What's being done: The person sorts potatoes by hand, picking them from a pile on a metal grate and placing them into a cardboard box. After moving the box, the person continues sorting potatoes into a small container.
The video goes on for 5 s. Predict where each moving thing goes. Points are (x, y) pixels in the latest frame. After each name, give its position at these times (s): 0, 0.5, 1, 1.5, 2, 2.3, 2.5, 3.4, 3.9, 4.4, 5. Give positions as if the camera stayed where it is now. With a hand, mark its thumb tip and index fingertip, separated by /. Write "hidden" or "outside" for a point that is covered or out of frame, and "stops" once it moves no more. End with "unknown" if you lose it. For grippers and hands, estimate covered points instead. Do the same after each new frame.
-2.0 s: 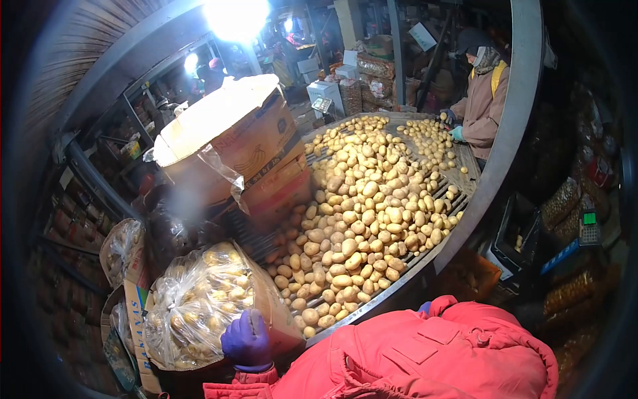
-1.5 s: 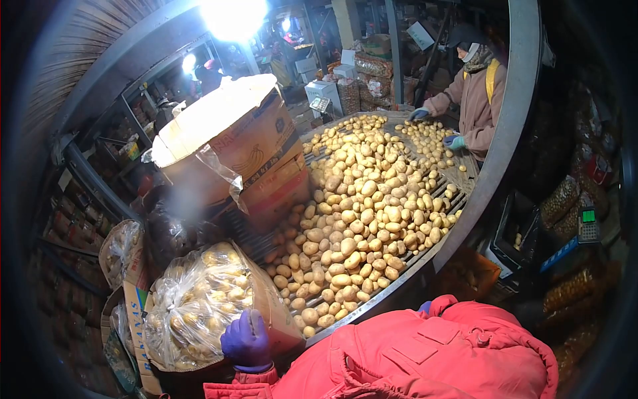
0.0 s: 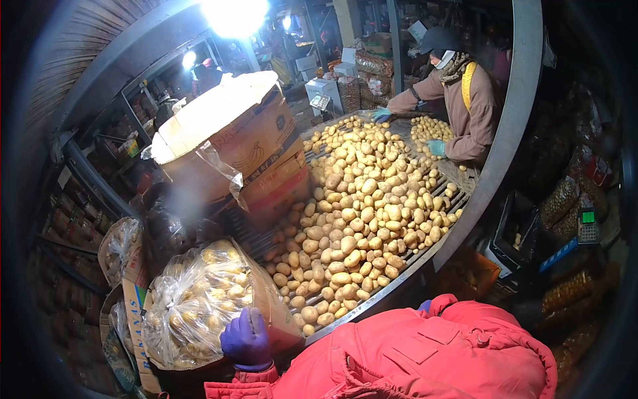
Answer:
left hand: (256, 314)/(247, 311) (255, 314)/(247, 312) (253, 312)/(248, 311) (254, 313)/(248, 311) (255, 312)/(247, 312) (255, 313)/(248, 310) (254, 313)/(247, 311) (251, 310)/(245, 309) (250, 309)/(242, 308) (247, 307)/(239, 304) (244, 305)/(237, 302)
right hand: (418, 321)/(419, 318) (419, 320)/(421, 318) (420, 320)/(421, 318) (420, 321)/(421, 319) (420, 321)/(422, 319) (420, 321)/(422, 319) (419, 322)/(421, 320) (419, 315)/(422, 314) (414, 305)/(416, 304) (418, 298)/(423, 296) (412, 292)/(418, 291)

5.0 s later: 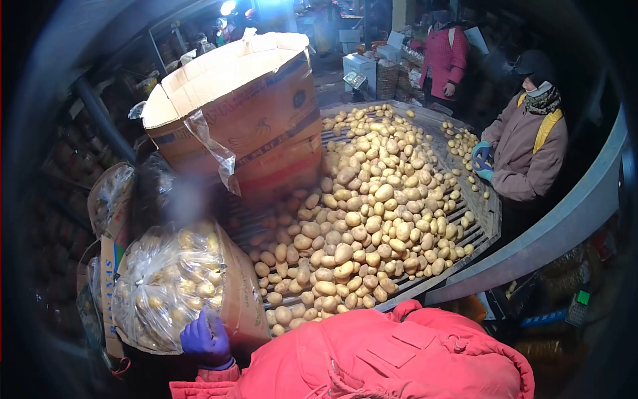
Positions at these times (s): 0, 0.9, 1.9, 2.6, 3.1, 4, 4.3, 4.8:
left hand: (210, 313)/(203, 309) (208, 315)/(200, 310) (211, 317)/(203, 313) (221, 328)/(214, 324) (216, 326)/(207, 323) (221, 329)/(213, 326) (215, 322)/(205, 315) (217, 323)/(206, 315)
right hand: (394, 315)/(401, 316) (397, 317)/(397, 316) (399, 324)/(401, 325) (421, 342)/(413, 342) (417, 342)/(409, 342) (398, 339)/(394, 338) (387, 336)/(388, 334) (388, 336)/(390, 334)

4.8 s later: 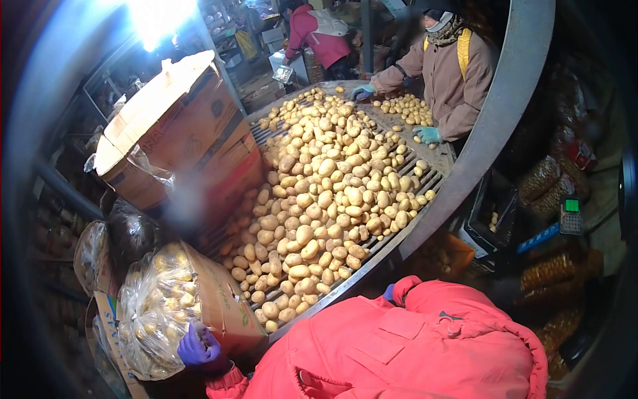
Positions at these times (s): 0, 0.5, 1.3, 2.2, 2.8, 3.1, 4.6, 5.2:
left hand: (200, 325)/(190, 321) (198, 325)/(190, 322) (197, 320)/(187, 316) (190, 329)/(184, 327) (189, 321)/(190, 328) (186, 326)/(186, 334) (186, 315)/(193, 330) (186, 313)/(189, 325)
right hand: (381, 301)/(383, 298) (382, 301)/(384, 297) (345, 188)/(360, 175) (345, 150)/(360, 146) (366, 137)/(377, 136) (378, 142)/(383, 138) (372, 157)/(374, 148) (326, 166)/(332, 162)

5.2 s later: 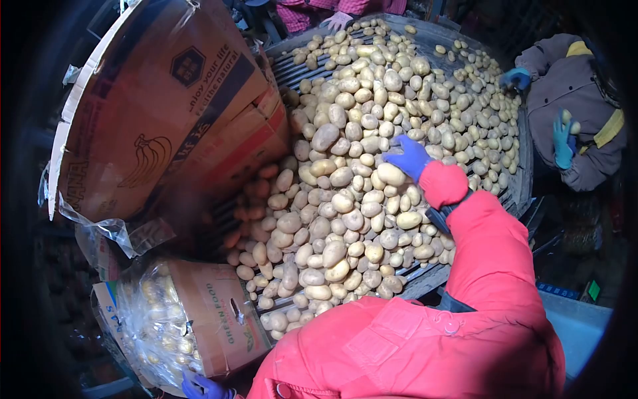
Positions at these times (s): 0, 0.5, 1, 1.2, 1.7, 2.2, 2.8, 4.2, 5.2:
left hand: (187, 369)/(192, 375) (187, 368)/(190, 373) (189, 367)/(188, 371) (189, 371)/(184, 369) stops
right hand: (384, 154)/(393, 144) (401, 126)/(402, 114) (408, 137)/(403, 129) (401, 147)/(399, 134) (378, 165)/(378, 149) (347, 192)/(346, 180) (399, 150)/(398, 141) (358, 194)/(367, 183) (363, 200)/(358, 193)

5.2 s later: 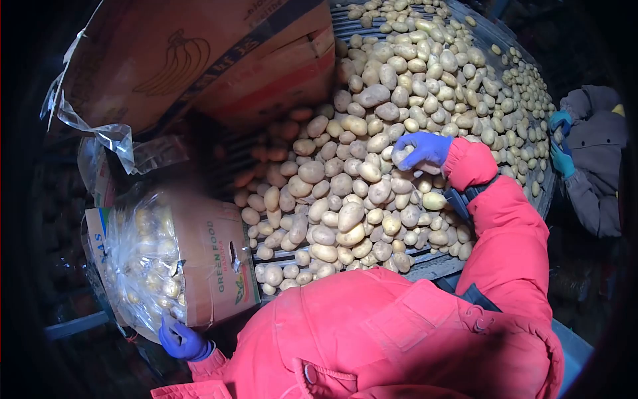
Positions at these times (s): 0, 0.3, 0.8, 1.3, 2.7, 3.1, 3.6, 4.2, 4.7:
handful of small potatoes: hidden hidden hidden (401, 196) (427, 342) (409, 330) hidden hidden hidden
round pale potato: (403, 157) (402, 168) (376, 202) (376, 202) hidden hidden hidden hidden hidden
left hand: (170, 321)/(163, 311) (169, 320)/(164, 311) (170, 320)/(164, 312) (173, 320)/(165, 313) (194, 344)/(190, 338) (192, 341)/(188, 335) (186, 331)/(181, 328) (185, 323)/(176, 319) (185, 322)/(176, 317)
right hand: (399, 166)/(394, 159) (396, 175)/(393, 170) (389, 194)/(388, 188) (377, 205)/(381, 199) (441, 336)/(434, 344) (419, 332)/(423, 331) (408, 254)/(420, 241) (392, 174)/(398, 156) (388, 177)/(386, 156)

